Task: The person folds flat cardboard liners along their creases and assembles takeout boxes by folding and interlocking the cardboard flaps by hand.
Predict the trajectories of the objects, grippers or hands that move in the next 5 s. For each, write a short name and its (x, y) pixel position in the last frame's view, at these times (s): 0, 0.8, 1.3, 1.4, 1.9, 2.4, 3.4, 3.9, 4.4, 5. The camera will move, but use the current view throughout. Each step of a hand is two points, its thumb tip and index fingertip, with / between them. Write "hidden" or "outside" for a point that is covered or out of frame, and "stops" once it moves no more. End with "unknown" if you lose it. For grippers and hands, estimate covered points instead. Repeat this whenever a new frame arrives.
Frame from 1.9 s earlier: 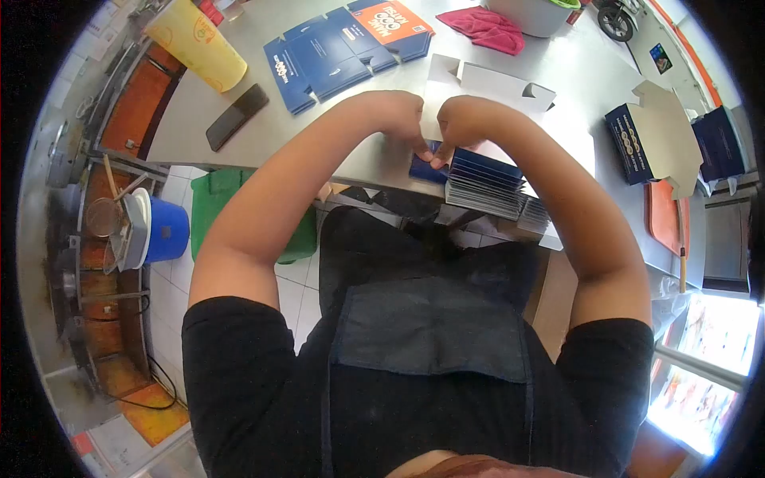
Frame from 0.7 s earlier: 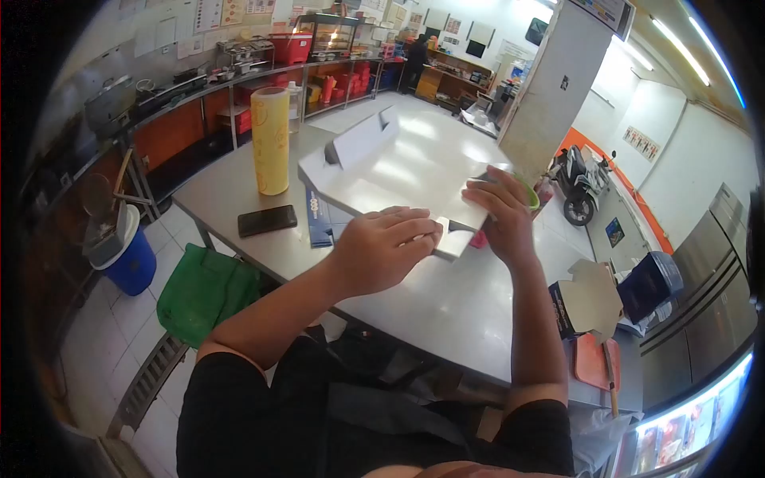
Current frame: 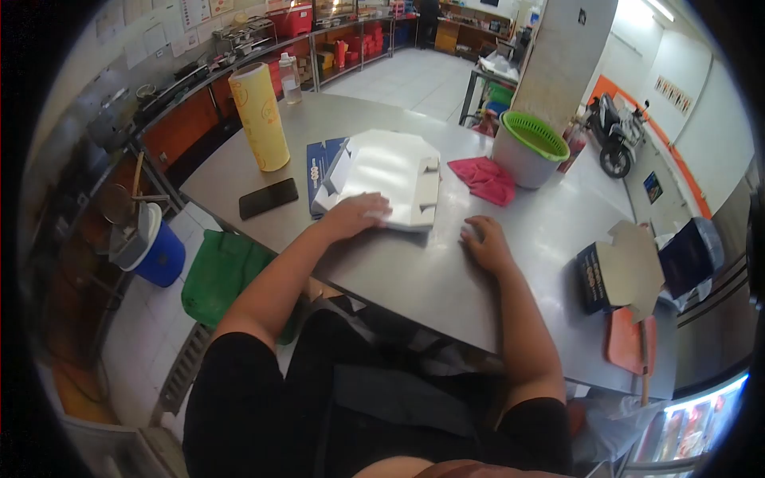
stack of flat cardboard box blanks: (382, 177) (396, 166) (410, 163) (431, 173) stops
blue and orange takeout box: hidden hidden hidden hidden (404, 159) (403, 138) (430, 131) (383, 114) (360, 127) (443, 171)
blue and orange takeout box: hidden hidden hidden hidden hidden hidden (474, 175) (474, 175) (457, 175) (503, 214)
left hand: (380, 225)/(388, 211) (389, 198)/(388, 190) (405, 198)/(410, 183) (424, 208)/(430, 188) (433, 197)/(434, 181) (426, 151)/(420, 133) (440, 161)/(434, 137) (354, 77)/(349, 63) (324, 42)/(323, 31) (421, 124)/(421, 105)
right hand: (466, 234)/(469, 221) (471, 235)/(472, 230) (472, 236)/(472, 230) (471, 237)/(472, 230) (472, 235)/(473, 230) (472, 235)/(473, 230) (454, 230)/(462, 198) (452, 234)/(462, 203) (454, 232)/(462, 201) (460, 238)/(436, 219)

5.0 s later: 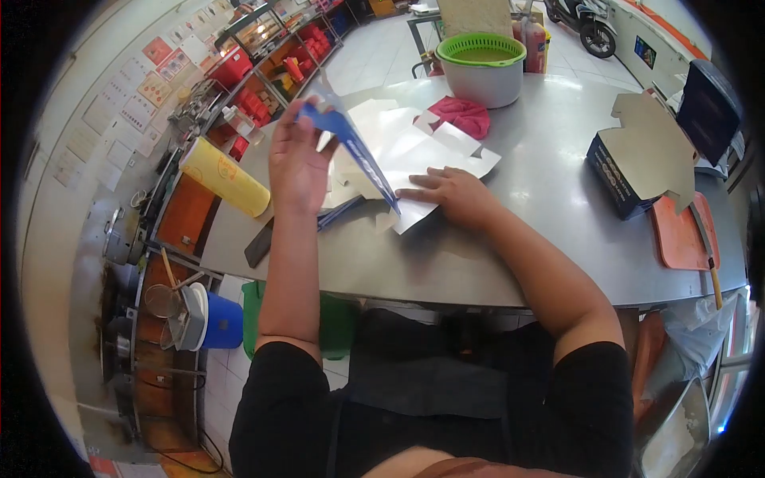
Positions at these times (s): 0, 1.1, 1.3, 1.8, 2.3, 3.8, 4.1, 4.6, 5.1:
blue and orange takeout box: (356, 149) (394, 159) (326, 134) (204, 137) (168, 272) (325, 85) (348, 98) (312, 97) (356, 85)
blue and orange takeout box: (430, 161) (427, 193) (393, 172) (376, 151) (321, 141) (265, 174) stops
left hand: (303, 124)/(299, 104) (348, 218)/(353, 207) (265, 192)/(269, 181) (157, 258)/(143, 232) (160, 348)/(147, 329) (292, 84)/(303, 63) (358, 98)/(365, 73) (325, 101)/(326, 73) (356, 91)/(365, 57)
right hand: (438, 197)/(401, 191) (431, 212)/(406, 203) (439, 195)/(420, 156) (446, 177)/(423, 150) (372, 167)/(352, 151) (432, 88)/(412, 70) (506, 62)/(482, 23) (388, 170)/(380, 114) (401, 110)/(404, 59)

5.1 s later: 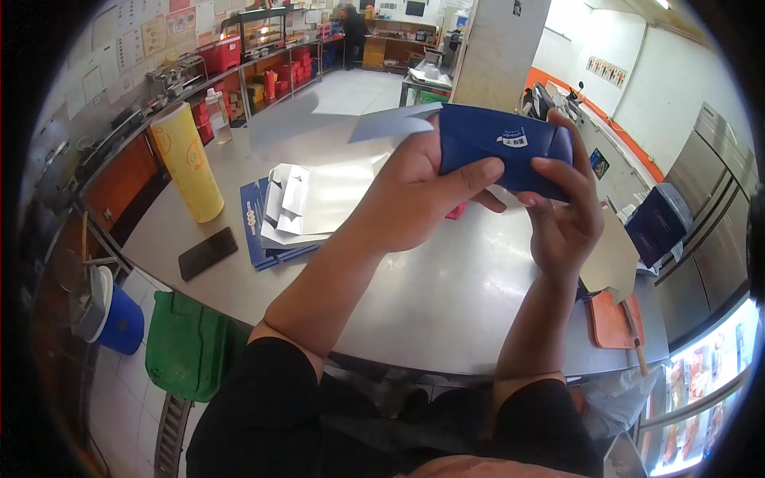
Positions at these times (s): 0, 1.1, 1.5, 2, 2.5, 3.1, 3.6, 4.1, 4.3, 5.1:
blue and orange takeout box: (478, 149) (527, 150) (535, 148) (532, 107) (424, 100) (528, 169) (499, 111) (502, 125) (504, 125) (547, 195)
left hand: (496, 161)/(488, 128) (485, 180)/(483, 120) (474, 182)/(511, 167) (475, 142)/(404, 47) (400, 126)/(376, 86) (516, 238)/(523, 160) (500, 180)/(483, 124) (502, 192)/(496, 142) (505, 193)/(502, 122) (501, 259)/(538, 245)
right hand: (505, 192)/(536, 156) (591, 149)/(592, 145) (543, 152)/(550, 146) (552, 151)/(552, 147) (555, 166)/(527, 120) (521, 213)/(517, 178) (526, 166)/(537, 178) (541, 163)/(537, 169) (540, 166)/(535, 172) (572, 171)/(563, 162)

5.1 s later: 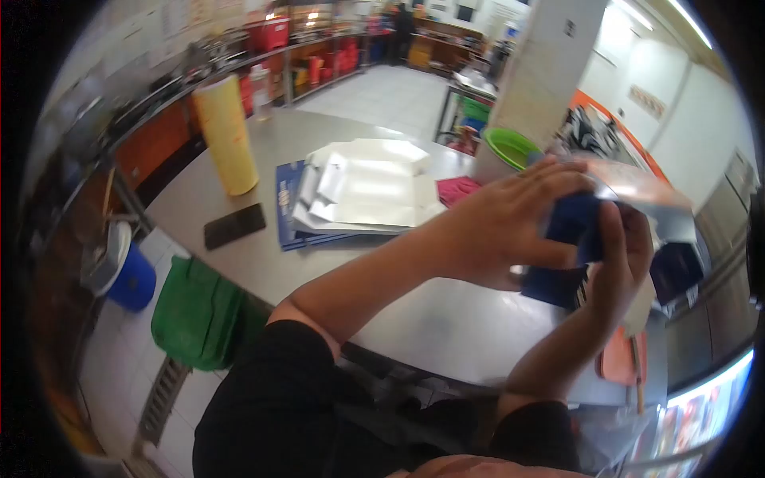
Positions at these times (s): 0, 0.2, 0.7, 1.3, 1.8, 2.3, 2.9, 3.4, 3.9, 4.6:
blue and orange takeout box: (586, 221) (577, 255) (568, 238) (589, 211) (587, 213) (586, 211) (579, 201) (513, 273) (441, 311) (497, 241)
left hand: (532, 275)/(571, 268) (528, 308)/(574, 285) (524, 283)/(575, 260) (528, 269)/(568, 257) (536, 269)/(575, 257) (537, 272)/(572, 260) (542, 261)/(580, 212) (523, 240)/(531, 164) (397, 237)/(397, 215) (402, 232)/(399, 206)
right hand: (613, 202)/(605, 191) (611, 213)/(606, 212) (596, 206)/(601, 220) (588, 221)/(571, 204) (612, 209)/(590, 192) (596, 221)/(583, 205) (571, 200)/(574, 183) (489, 308)/(497, 297) (432, 317)/(447, 288) (402, 258)/(417, 238)

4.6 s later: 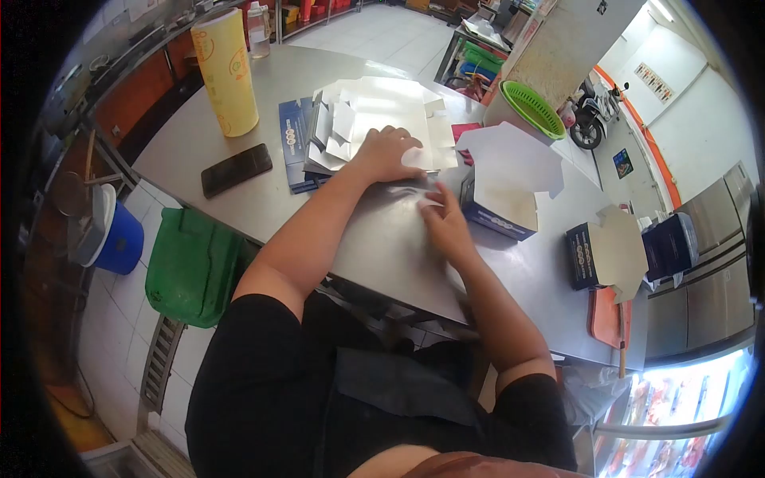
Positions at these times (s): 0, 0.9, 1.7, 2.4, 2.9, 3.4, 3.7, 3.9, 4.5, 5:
blue and orange takeout box: (385, 122) (413, 74) (469, 204) (587, 173) (562, 156) (548, 131) (564, 146) (539, 122) (545, 122) (570, 182)
left hand: (421, 177)/(417, 149) (396, 98)/(408, 79) (552, 71)/(563, 101) (600, 173)/(605, 144) (555, 168)/(562, 140) (576, 140)/(569, 115) (590, 163)/(587, 126) (574, 137)/(576, 107) (587, 155)/(581, 114) (585, 222)/(596, 199)
right hand: (423, 204)/(436, 183) (418, 183)/(446, 134) (530, 325)/(551, 225) (659, 241)/(684, 202) (665, 264)/(654, 206) (582, 226)/(601, 178) (611, 231)/(622, 187) (596, 226)/(610, 199) (603, 193)/(622, 176) (628, 190)/(639, 153)

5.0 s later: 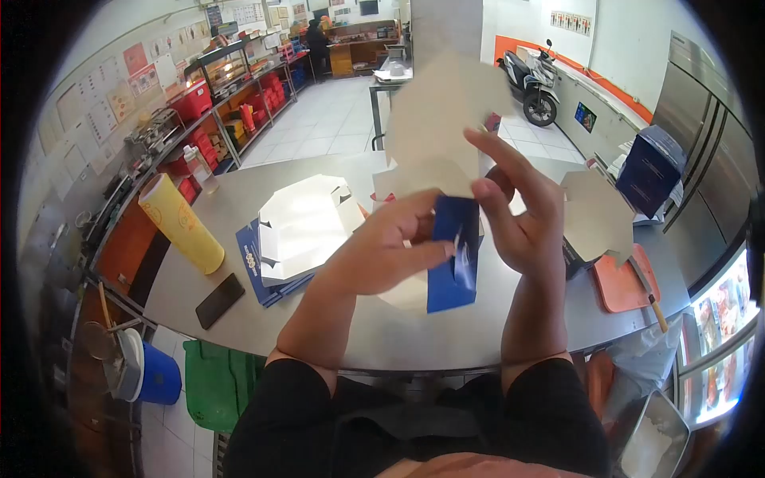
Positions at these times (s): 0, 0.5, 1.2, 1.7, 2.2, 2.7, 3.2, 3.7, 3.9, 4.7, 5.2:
blue and orange takeout box: (448, 203) (465, 177) (464, 155) (413, 137) (436, 174) (455, 151) (422, 142) (437, 132) (451, 136) (475, 230) (467, 212)
left hand: (449, 246)/(464, 210) (446, 194)/(416, 165) (433, 197)/(455, 186) (311, 152)/(349, 120) (454, 231)/(420, 170) (438, 213)/(451, 162) (435, 195)/(412, 143) (434, 208)/(415, 155) (442, 211)/(431, 168) (453, 309)/(480, 258) (448, 280)/(473, 237)
right hand: (464, 187)/(469, 132) (518, 136)/(527, 133) (470, 163)/(467, 159) (501, 149)/(491, 169) (551, 239)/(477, 153) (444, 215)/(448, 189) (460, 170)/(471, 177) (461, 171)/(469, 173) (465, 173)/(469, 174) (488, 192)/(502, 184) (477, 189)/(497, 205)

